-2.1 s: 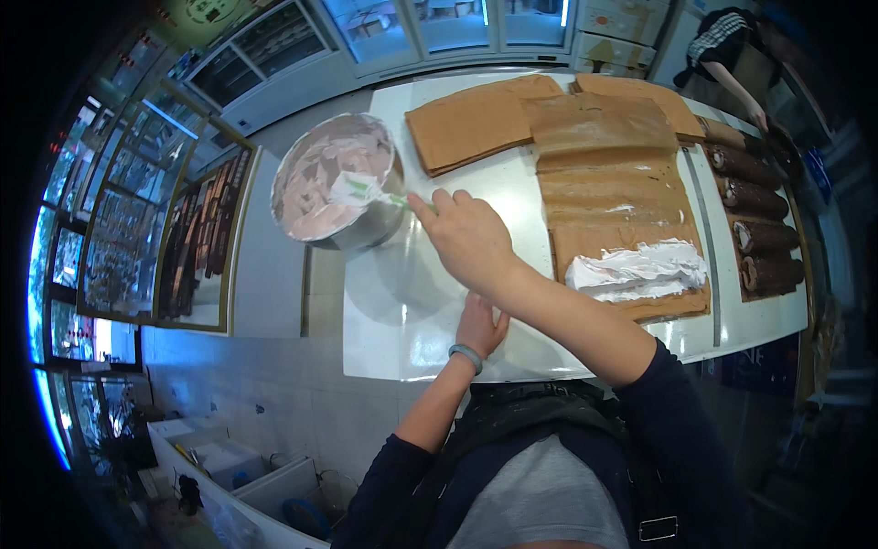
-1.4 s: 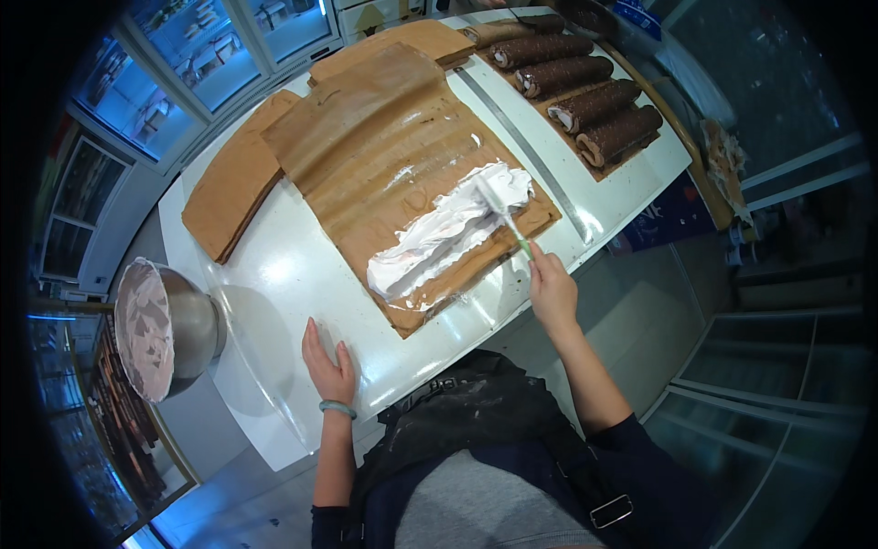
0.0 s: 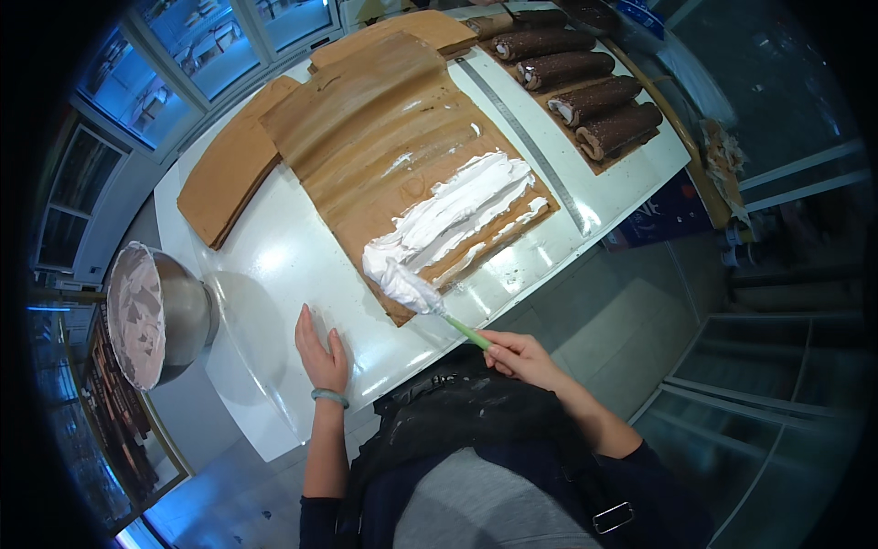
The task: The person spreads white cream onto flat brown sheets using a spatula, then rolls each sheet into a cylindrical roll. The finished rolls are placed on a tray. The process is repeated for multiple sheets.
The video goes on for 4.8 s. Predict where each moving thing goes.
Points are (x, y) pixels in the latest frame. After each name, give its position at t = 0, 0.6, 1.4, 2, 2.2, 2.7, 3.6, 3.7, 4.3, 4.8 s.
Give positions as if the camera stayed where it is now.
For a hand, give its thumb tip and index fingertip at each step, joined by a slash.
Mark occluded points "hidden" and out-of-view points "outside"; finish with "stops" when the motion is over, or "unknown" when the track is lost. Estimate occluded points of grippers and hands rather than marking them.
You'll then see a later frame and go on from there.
green-handled spatula: (447, 318) (551, 196) (419, 192) (196, 309) (184, 319) (540, 141) (305, 210) (202, 255) (384, 216) (438, 192)
left hand: (330, 333)/(305, 308) (329, 332)/(304, 307) (338, 329)/(310, 305) (348, 322)/(315, 299) (347, 325)/(315, 304) (339, 331)/(310, 306) (345, 326)/(315, 303) (347, 325)/(315, 302) (343, 327)/(311, 304) (338, 328)/(310, 305)
right hand: (495, 343)/(482, 317) (579, 226)/(575, 208) (463, 190)/(456, 190) (236, 303)/(215, 290) (209, 314)/(215, 321) (573, 160)/(572, 154) (355, 214)/(346, 216) (259, 252)/(243, 242) (444, 228)/(420, 210) (484, 186)/(462, 180)

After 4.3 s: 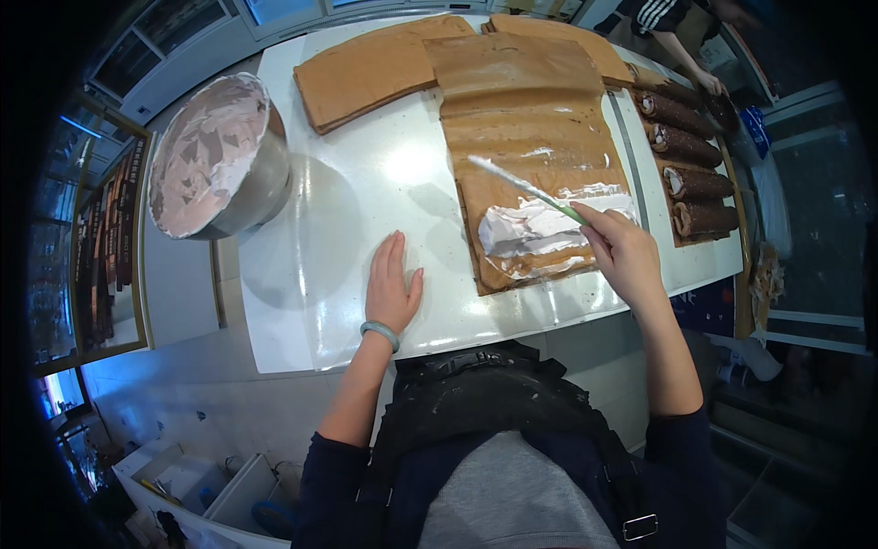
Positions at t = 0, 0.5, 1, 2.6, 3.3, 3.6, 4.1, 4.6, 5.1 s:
green-handled spatula: (535, 192) (573, 197) (631, 254) (280, 178) (541, 200) (554, 195) (577, 193) (555, 232) (571, 192)
right hand: (582, 230)/(570, 205) (612, 213)/(597, 198) (623, 291)/(635, 271) (345, 206)/(310, 171) (568, 223)/(556, 205) (595, 191)/(577, 186) (618, 195)/(602, 185) (612, 228)/(584, 220) (615, 189)/(597, 181)

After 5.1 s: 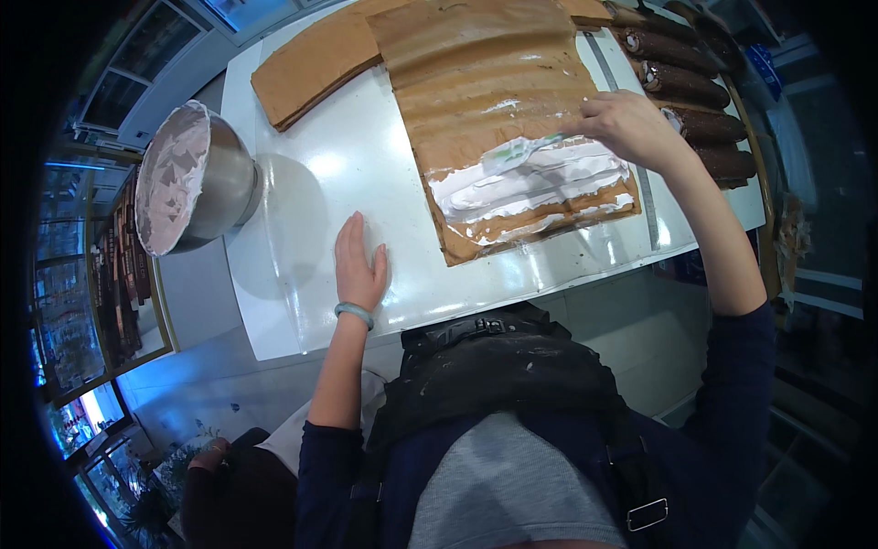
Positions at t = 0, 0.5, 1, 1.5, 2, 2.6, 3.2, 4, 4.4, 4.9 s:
green-handled spatula: (538, 143) (543, 209) (661, 196) (378, 118) (266, 134) (507, 176) (644, 165) (649, 194) (630, 193) (631, 163)
right hand: (589, 133)/(567, 127) (592, 222)/(566, 205) (695, 226)/(682, 200) (474, 144)/(432, 115) (318, 130)/(293, 119) (549, 221)/(533, 213) (662, 197)/(659, 195) (655, 225)/(658, 209) (632, 231)/(636, 209) (643, 199)/(642, 184)

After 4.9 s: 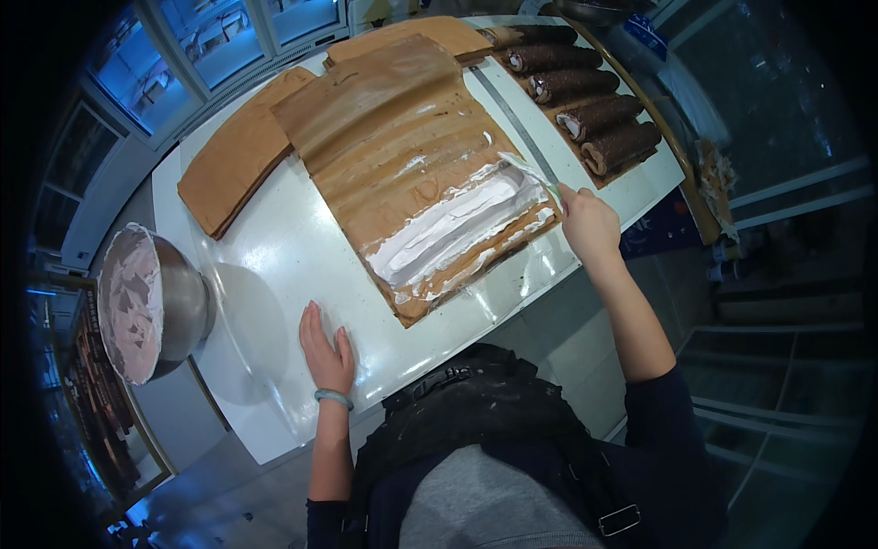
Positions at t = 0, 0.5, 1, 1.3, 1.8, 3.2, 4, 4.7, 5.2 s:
green-handled spatula: (540, 180) (436, 249) (441, 268) (550, 229) (476, 276) (548, 243) (424, 333) (194, 279) (326, 226)
left hand: (338, 332)/(314, 306) (339, 331)/(315, 305) (340, 332)/(317, 305) (339, 333)/(318, 304) (338, 332)/(317, 304) (342, 331)/(320, 304) (345, 328)/(321, 301) (356, 316)/(327, 293) (358, 302)/(327, 278)
right hand: (561, 207)/(556, 194) (493, 268)/(479, 245) (481, 303)/(471, 275) (556, 270)/(560, 246) (508, 314)/(508, 288) (556, 286)/(558, 265) (460, 363)/(439, 342) (236, 292)/(212, 280) (362, 236)/(351, 241)

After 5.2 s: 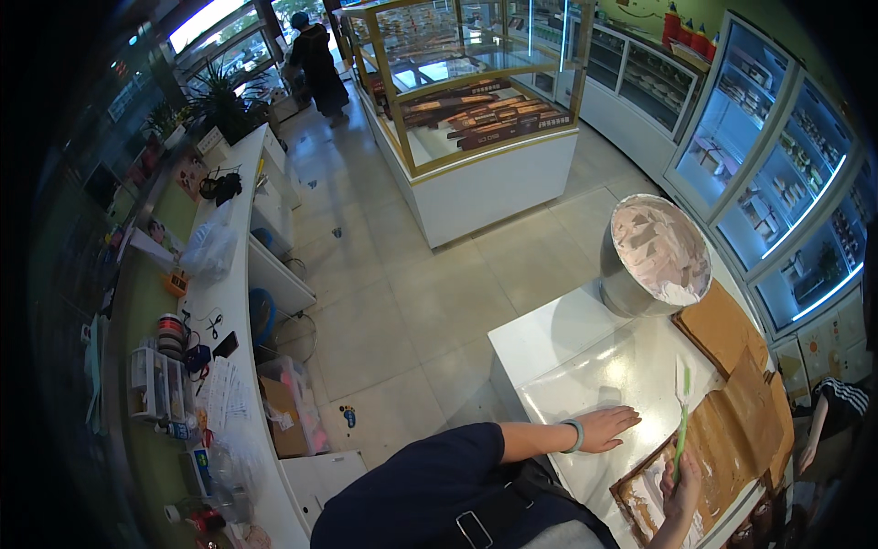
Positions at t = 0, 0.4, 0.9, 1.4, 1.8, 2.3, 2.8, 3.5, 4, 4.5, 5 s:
green-handled spatula: (683, 419) (665, 426) (693, 414) (717, 294) (684, 260) (667, 286) stops
brown cake sheet with white cream: (658, 501) (658, 501) (658, 501) (658, 501) (658, 501) (658, 501) (658, 501) (665, 507) (662, 506) (642, 530) (673, 528)
brown baking paper: (720, 442) (720, 442) (720, 442) (720, 442) (720, 442) (720, 442) (720, 442) (704, 473) (702, 470) (694, 496) (713, 494)
left hand: (617, 442)/(639, 416) (617, 441)/(637, 415) (615, 441)/(634, 416) (615, 444)/(635, 419) (617, 447)/(636, 421) (605, 444)/(623, 426) (593, 456)/(596, 446) (602, 482)/(608, 471) (611, 494)/(615, 488) (586, 515)/(590, 510) (620, 492)/(625, 513)
right hand: (684, 452)/(677, 441) (663, 467)/(659, 453) (680, 466)/(683, 444) (735, 324)/(740, 319) (698, 255)/(705, 248) (665, 340)/(681, 319) outside outside outside/(641, 546) outside outside

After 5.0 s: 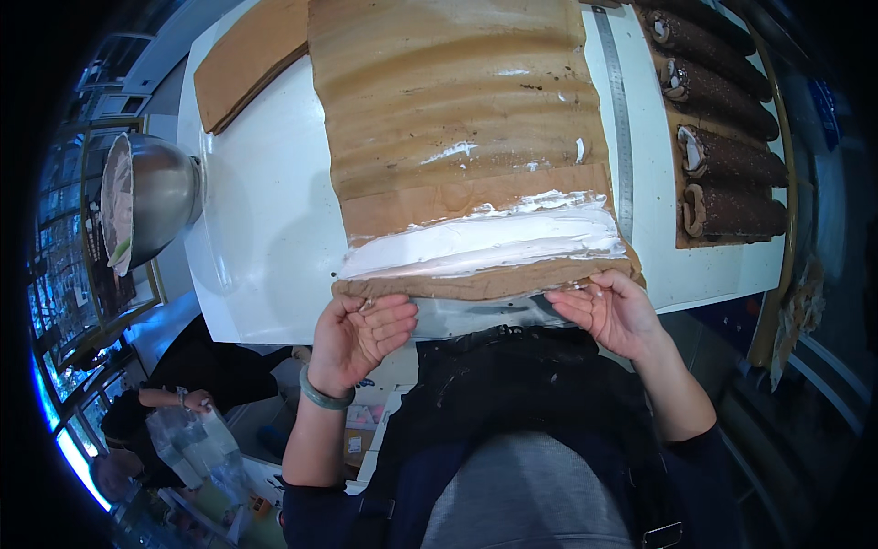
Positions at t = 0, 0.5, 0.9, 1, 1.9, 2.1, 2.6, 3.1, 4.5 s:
brown cake sheet with white cream: (480, 240) (470, 191) (473, 187) (468, 180) (459, 197) (462, 202) (477, 213) (479, 178) (465, 181)
brown baking paper: (464, 137) (453, 103) (457, 101) (458, 103) (451, 98) (453, 94) (459, 102) (464, 83) (463, 86)
left hand: (355, 301)/(401, 298) (406, 236)/(416, 194) (464, 246)/(470, 175) (459, 235)/(466, 161) (403, 238)/(401, 184) (396, 247)/(392, 190) (387, 260)/(387, 194) (449, 202)/(455, 155) (352, 217)/(360, 166)
right hand: (595, 273)/(589, 289) (595, 188)/(556, 185) (511, 244)/(482, 173) (510, 227)/(476, 156) (515, 219)/(492, 166) (526, 222)/(502, 166) (558, 236)/(547, 179) (520, 213)/(504, 133) (571, 200)/(552, 138)

